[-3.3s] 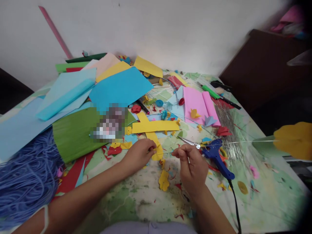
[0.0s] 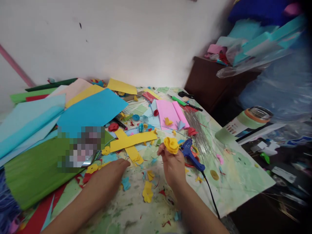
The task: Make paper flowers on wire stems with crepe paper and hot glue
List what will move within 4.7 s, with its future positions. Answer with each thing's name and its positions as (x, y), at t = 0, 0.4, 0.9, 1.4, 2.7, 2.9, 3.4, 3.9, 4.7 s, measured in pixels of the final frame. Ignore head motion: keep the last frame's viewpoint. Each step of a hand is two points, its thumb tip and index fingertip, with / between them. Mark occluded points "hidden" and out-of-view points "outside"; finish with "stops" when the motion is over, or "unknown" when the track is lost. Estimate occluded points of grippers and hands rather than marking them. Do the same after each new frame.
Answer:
yellow paper flower on wire stem: (171, 145) (161, 151) (156, 152) (151, 150) (145, 147) (146, 145) (150, 148) (157, 154) (156, 153)
right hand: (165, 148)/(162, 150) (156, 154)/(150, 154) (151, 156)/(150, 153) (146, 156)/(144, 156) (176, 157)/(176, 146) (188, 151)/(195, 142) (152, 163)/(148, 158) (152, 161)/(154, 154) (148, 162)/(149, 153)

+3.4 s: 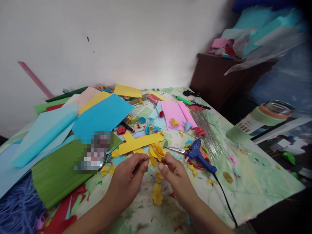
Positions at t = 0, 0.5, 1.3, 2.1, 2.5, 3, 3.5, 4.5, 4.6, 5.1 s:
yellow paper flower on wire stem: (157, 151) (164, 157) (163, 156) (158, 153) (156, 150) (157, 151) (157, 153) (155, 152) (155, 152) (152, 149)
blue hot glue gun: (195, 151) (195, 151) (195, 151) (195, 151) (195, 151) (196, 151) (195, 168) (172, 175) stops
left hand: (147, 162)/(149, 163) (152, 167)/(155, 169) (150, 168)/(151, 173) (142, 166)/(144, 166) (140, 162)/(146, 148) (142, 163)/(145, 157) (140, 167)/(146, 161) (137, 169)/(145, 163) (137, 168)/(145, 161) (136, 165)/(143, 159)
right hand: (159, 165)/(155, 161) (159, 164)/(162, 156) (156, 165)/(156, 156) (163, 167)/(161, 159) (201, 158)/(202, 147) (197, 158)/(201, 152) (192, 181)/(190, 169) (169, 185)/(171, 182) (169, 185)/(172, 183) (170, 185)/(174, 184)

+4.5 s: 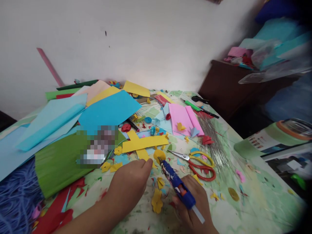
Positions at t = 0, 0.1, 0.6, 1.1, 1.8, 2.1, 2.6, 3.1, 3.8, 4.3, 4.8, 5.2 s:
yellow paper flower on wire stem: (159, 156) (159, 155) (157, 152) (157, 150) (169, 162) (171, 164) (174, 164) (175, 164) (188, 175) (193, 179) (178, 173) (198, 165)
blue hot glue gun: (178, 184) (178, 183) (178, 184) (201, 161) (198, 164) stops
left hand: (140, 171)/(148, 166) (139, 170)/(148, 164) (139, 166)/(146, 161) (140, 160)/(145, 154) (152, 172)/(159, 148) (154, 173)/(159, 150) (156, 178)/(159, 180) (156, 178)/(158, 180) (152, 179)/(161, 170) (157, 198)/(162, 184) (159, 219)/(162, 202) (160, 233)/(163, 217)
right hand: (173, 194)/(175, 191) (173, 194)/(176, 192) (175, 194)/(178, 193) (198, 167)/(205, 166) (156, 176)/(146, 174) (160, 171)/(155, 164) (168, 167)/(170, 165) (171, 165)/(169, 164) (177, 176)/(171, 174) (187, 192)/(184, 186) (178, 202)/(175, 192) (189, 191)/(185, 188)

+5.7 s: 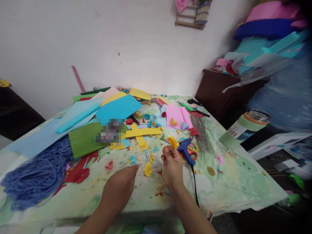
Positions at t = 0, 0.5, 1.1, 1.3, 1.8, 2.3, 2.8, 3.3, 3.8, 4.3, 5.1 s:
yellow paper flower on wire stem: (173, 143) (167, 138) (154, 136) (163, 133) (168, 120) (220, 118) (269, 143) (241, 133) (224, 126) (176, 117) (159, 108)
left hand: (134, 172)/(138, 168) (133, 168)/(137, 165) (133, 161)/(136, 163) (134, 162)/(139, 161) (139, 163)/(144, 164) (152, 158)/(155, 160) (150, 139)/(150, 141) (157, 124)/(156, 126) (156, 119)/(158, 119) (150, 132)/(152, 133) (141, 125)/(144, 124)
right hand: (166, 148)/(167, 150) (153, 152)/(151, 153) (139, 153)/(139, 156) (148, 148)/(148, 152) (163, 142)/(160, 144) (199, 142)/(196, 143) (218, 148)/(216, 147) (205, 145)/(202, 146) (193, 144)/(190, 143) (162, 134)/(159, 136) (153, 132)/(152, 138)

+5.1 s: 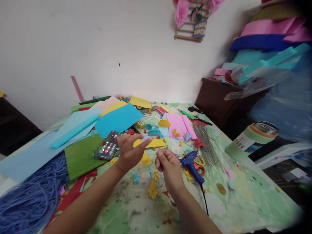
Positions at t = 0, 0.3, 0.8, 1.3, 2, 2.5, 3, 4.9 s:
yellow paper flower on wire stem: (164, 124) (170, 124) (166, 121) (162, 126) (162, 139) (173, 127) (172, 125) (168, 122)
blue paper flower on wire stem: (154, 133) (162, 133) (157, 129) (148, 129) (146, 143) (158, 130) (157, 130) (155, 132)
smartphone: (109, 146) (109, 146) (109, 146) (109, 146) (109, 146) (109, 146) (114, 138) (81, 138)
left hand: (144, 142)/(147, 139) (158, 143)/(162, 145) (158, 141)/(159, 141) (154, 143)/(153, 140) (152, 149)/(151, 152) (152, 144)/(155, 142) (120, 145)/(112, 132) (89, 138)/(87, 126)
right hand: (159, 151)/(157, 157) (162, 147)/(160, 154) (155, 151)/(153, 157) (148, 155)/(147, 159) (157, 156)/(150, 161) (156, 156)/(153, 160) (156, 158)/(154, 159) (153, 159)/(152, 162)

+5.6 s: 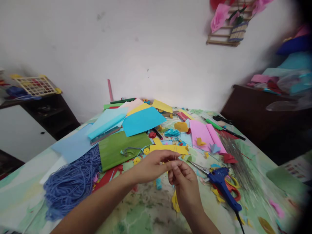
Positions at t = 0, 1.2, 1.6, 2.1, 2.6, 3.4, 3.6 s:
yellow paper flower on wire stem: (181, 127) (162, 134) (142, 117) (147, 110) (167, 131) (206, 143) (203, 148)
blue paper flower on wire stem: (172, 133) (178, 154) (162, 132) (156, 124) (174, 143) (206, 158) (203, 160)
left hand: (178, 162)/(181, 158) (180, 164)/(180, 169) (165, 145)/(163, 143) (156, 132)/(156, 132) (174, 150)/(175, 153) (159, 137)/(160, 135) (154, 135)/(154, 132)
right hand: (174, 164)/(171, 167) (175, 184)/(170, 187) (165, 177)/(160, 181) (159, 133)/(157, 134) (172, 150)/(172, 148) (196, 159)/(194, 160) (193, 163)/(191, 163)

